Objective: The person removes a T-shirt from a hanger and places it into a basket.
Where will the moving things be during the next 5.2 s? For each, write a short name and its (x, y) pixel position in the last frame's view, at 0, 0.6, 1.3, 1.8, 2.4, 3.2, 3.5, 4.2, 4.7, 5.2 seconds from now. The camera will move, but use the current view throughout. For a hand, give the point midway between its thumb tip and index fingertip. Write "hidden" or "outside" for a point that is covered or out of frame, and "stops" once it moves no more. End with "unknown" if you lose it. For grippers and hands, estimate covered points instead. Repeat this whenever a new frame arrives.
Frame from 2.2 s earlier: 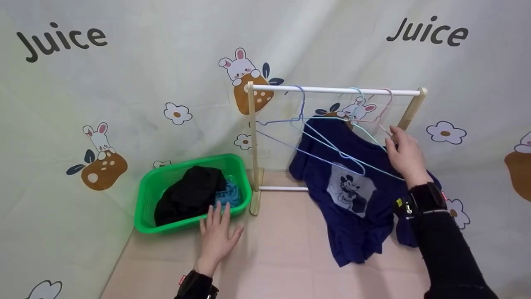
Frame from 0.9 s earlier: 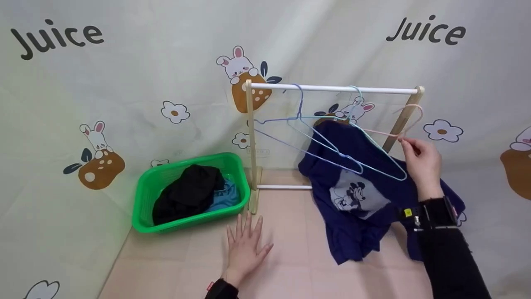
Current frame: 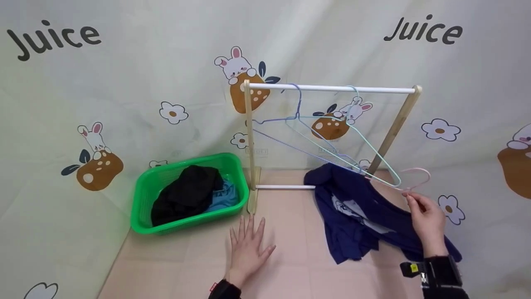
navy blue T-shirt: (365, 214) (351, 221) (331, 221) (330, 224) (317, 235) (311, 234) (310, 233) (316, 232) stops
pink clothes hanger: (402, 194) (358, 213) (335, 226) (340, 195) (318, 216) (296, 207) (285, 204) (274, 192) (299, 198) (343, 153)
left hand: (265, 234) (277, 228) (288, 232) (257, 212) (264, 208) (241, 214) (231, 210) (217, 208) (239, 204) (241, 203)
right hand: (404, 197) (367, 219) (343, 224) (360, 204) (329, 214) (339, 209) (340, 210) (353, 206) (351, 206) (388, 190)

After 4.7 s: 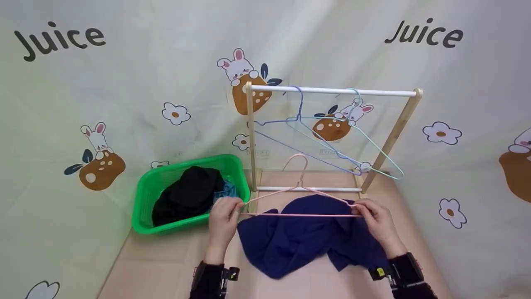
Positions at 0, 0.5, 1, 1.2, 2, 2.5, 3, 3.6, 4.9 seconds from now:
navy blue T-shirt: (314, 234) (314, 234) (314, 234) (314, 234) (321, 231) (322, 233) (320, 232) (306, 224) (203, 157)
pink clothes hanger: (300, 199) (344, 155) (376, 146) (377, 146) (349, 136) (330, 137) stops
left hand: (240, 205) (242, 204) (276, 237) (283, 248) (282, 252) (279, 256) (271, 248) (247, 188) (167, 105)
right hand: (352, 208) (389, 191) (411, 191) (414, 190) (394, 170) (376, 165) (391, 182) (385, 209) (376, 220)

